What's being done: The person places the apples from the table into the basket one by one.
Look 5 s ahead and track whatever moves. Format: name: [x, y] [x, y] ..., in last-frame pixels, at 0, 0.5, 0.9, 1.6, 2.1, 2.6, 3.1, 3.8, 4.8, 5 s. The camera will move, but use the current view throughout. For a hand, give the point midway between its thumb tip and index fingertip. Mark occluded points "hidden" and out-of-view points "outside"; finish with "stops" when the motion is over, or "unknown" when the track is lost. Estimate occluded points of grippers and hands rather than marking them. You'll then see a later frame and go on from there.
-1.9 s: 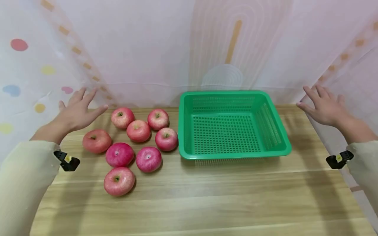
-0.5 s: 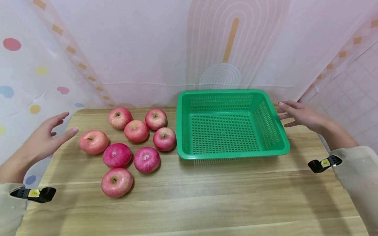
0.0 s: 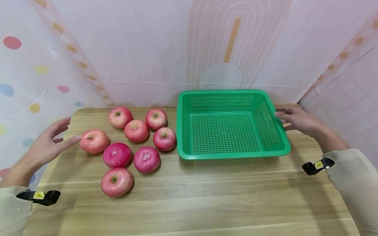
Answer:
light red apple: [94, 142] [94, 142] [94, 142] [94, 142] [94, 142] [95, 142] [95, 141] [95, 141] [87, 138] [86, 137]
left hand: [68, 127] [74, 130] [80, 132] [84, 134] [89, 133] [92, 132] [94, 133] [93, 132] [86, 128] [86, 128]

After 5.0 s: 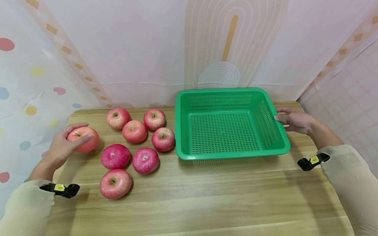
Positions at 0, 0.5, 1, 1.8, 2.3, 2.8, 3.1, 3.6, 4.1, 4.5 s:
light red apple: [83, 139] [83, 135] [80, 129] [91, 117] [101, 111] [110, 104] [116, 100] [129, 96] [143, 91] [154, 87]
left hand: [83, 130] [83, 126] [81, 122] [91, 110] [101, 104] [110, 97] [116, 94] [129, 90] [143, 84] [154, 80]

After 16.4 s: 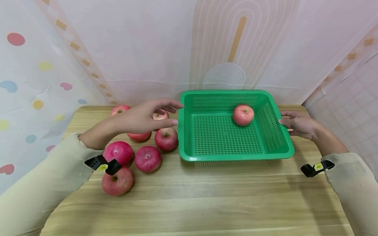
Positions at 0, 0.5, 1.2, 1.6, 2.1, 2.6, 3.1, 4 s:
left hand: [170, 116] [159, 116] [135, 118] [121, 121] [108, 124] [100, 130] [99, 137] [110, 146]

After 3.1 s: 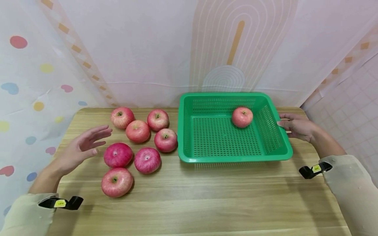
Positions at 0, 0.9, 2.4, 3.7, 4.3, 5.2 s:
deep magenta-red apple: [118, 155] [118, 155] [117, 154] [110, 151] [107, 147] [104, 138]
left hand: [98, 138] [110, 148] [115, 149] [109, 144] [105, 140] [102, 131]

